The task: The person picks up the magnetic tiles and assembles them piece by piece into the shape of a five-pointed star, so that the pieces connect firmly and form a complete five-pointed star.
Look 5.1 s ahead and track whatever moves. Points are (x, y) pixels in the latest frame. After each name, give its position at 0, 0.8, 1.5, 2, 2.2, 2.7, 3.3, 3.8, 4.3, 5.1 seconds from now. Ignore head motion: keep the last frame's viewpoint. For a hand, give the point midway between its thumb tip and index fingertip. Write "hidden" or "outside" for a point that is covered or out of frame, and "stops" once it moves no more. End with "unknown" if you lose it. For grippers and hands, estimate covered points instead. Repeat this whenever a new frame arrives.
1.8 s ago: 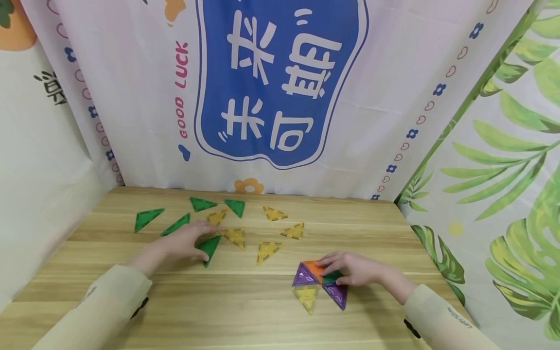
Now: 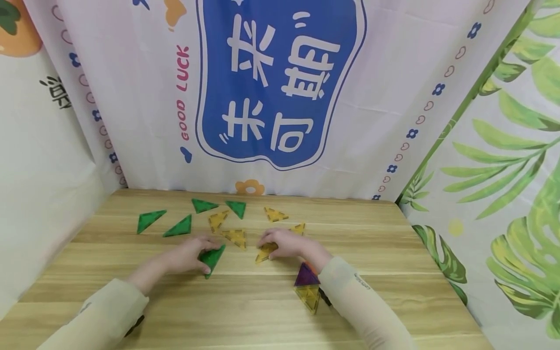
green triangle tile: (213, 259) (219, 266) (221, 268) (227, 269) (229, 270) (229, 270) stops
yellow triangle tile: (265, 253) (266, 260) (266, 263) (255, 266) (252, 268) (246, 268) stops
yellow triangle tile: (237, 237) (237, 237) (237, 237) (237, 237) (237, 237) (237, 237) (237, 237) (238, 237) (240, 237) (251, 235)
yellow triangle tile: (298, 229) (298, 229) (298, 229) (298, 229) (298, 229) (298, 229) (298, 229) (291, 233) (292, 233) (286, 248)
left hand: (209, 258) (218, 266) (218, 267) (225, 268) (226, 269) (227, 270) (231, 260) (232, 238) (235, 235) (247, 235)
right hand: (254, 252) (256, 261) (258, 263) (248, 266) (244, 266) (238, 269) (254, 260) (279, 240) (288, 236) (284, 251)

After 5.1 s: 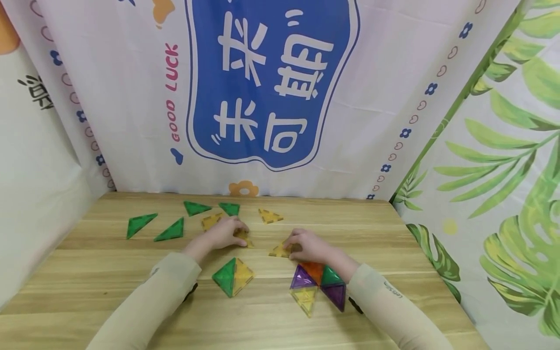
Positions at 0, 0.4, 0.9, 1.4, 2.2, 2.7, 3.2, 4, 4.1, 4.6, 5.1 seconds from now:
yellow triangle tile: (245, 237) (249, 239) (249, 239) (252, 240) (269, 244) (273, 247) stops
yellow triangle tile: (281, 251) (278, 255) (280, 254) (275, 260) (274, 260) stops
yellow triangle tile: (269, 216) (269, 216) (269, 216) (269, 216) (269, 216) (269, 216) (269, 216) (266, 217) (266, 217) (265, 222) (254, 227)
left hand: (241, 237) (243, 237) (240, 235) (243, 237) (260, 241) (263, 242) (247, 231) (224, 221) (227, 221) (232, 220) (217, 220)
right hand: (279, 253) (278, 256) (279, 250) (274, 254) (275, 255) (276, 255) (272, 234) (258, 223) (259, 224) (258, 227) (250, 232)

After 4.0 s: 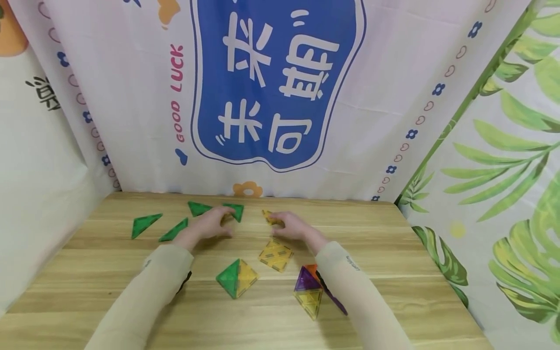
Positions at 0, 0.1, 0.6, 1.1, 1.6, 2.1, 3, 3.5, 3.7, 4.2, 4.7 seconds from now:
yellow triangle tile: hidden hidden hidden (218, 220) (215, 223) (217, 225) (230, 231) (239, 233) (242, 233) (244, 238) (244, 238)
yellow triangle tile: (270, 218) (269, 218) (269, 223) (258, 228) (251, 233) (252, 232) (252, 237) (252, 238) (251, 238) (251, 241) (252, 243)
left hand: (228, 222) (230, 222) (236, 221) (221, 221) (209, 224) (208, 224) (223, 231) (234, 234) (235, 235) (223, 227) (205, 216)
right hand: (262, 224) (263, 225) (262, 228) (254, 233) (249, 238) (249, 231) (247, 234) (247, 234) (247, 234) (248, 237) (239, 229)

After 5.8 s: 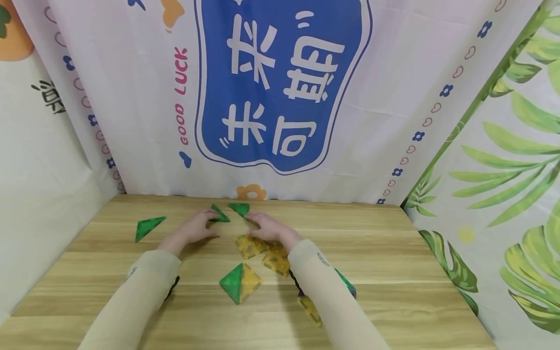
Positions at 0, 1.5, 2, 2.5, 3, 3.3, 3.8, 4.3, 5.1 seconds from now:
green triangle tile: (220, 215) (234, 218) stops
green triangle tile: (146, 227) (146, 227) (147, 227) (148, 228) (148, 229) (153, 230) (169, 233) (179, 239) (184, 238)
green triangle tile: (181, 235) (181, 235) (181, 235) (180, 235) (180, 237) (186, 241) (189, 244) stops
left hand: (214, 225) (201, 221) (172, 223) (151, 232) (149, 234) (153, 235) (165, 240) (172, 246) (180, 250)
right hand: (239, 222) (228, 229) (204, 239) (179, 247) (176, 250) (184, 250) (188, 255) stops

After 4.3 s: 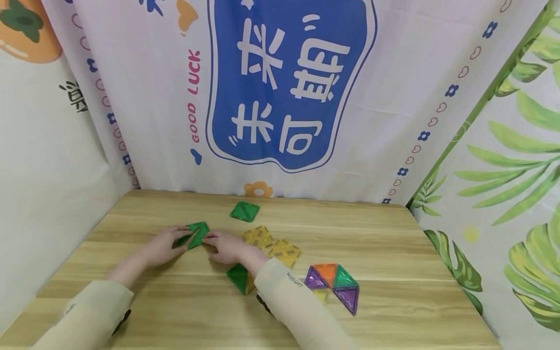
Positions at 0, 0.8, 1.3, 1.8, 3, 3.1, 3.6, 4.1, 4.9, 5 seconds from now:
left hand: (183, 238) (190, 242) (229, 252) (264, 264) (303, 282) (304, 281) (299, 277) stops
right hand: (198, 247) (199, 244) (228, 238) (279, 246) (341, 283) (339, 284) (333, 283) (327, 277) (323, 265) (322, 265)

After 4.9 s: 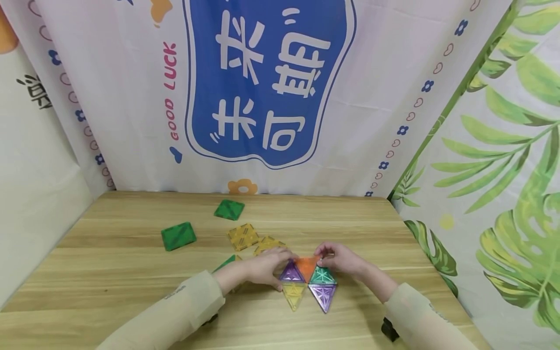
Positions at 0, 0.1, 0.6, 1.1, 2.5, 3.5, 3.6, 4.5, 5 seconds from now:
multicolored five-triangle tile assembly: (308, 281) (307, 281) (302, 281) (299, 284) (299, 274) (297, 270) (297, 270) (296, 262) (295, 263)
left hand: (284, 272) (283, 271) (279, 264) (281, 264) (282, 253) (286, 261) stops
right hand: (309, 260) (308, 260) (303, 259) (298, 261) (298, 251) (297, 248) stops

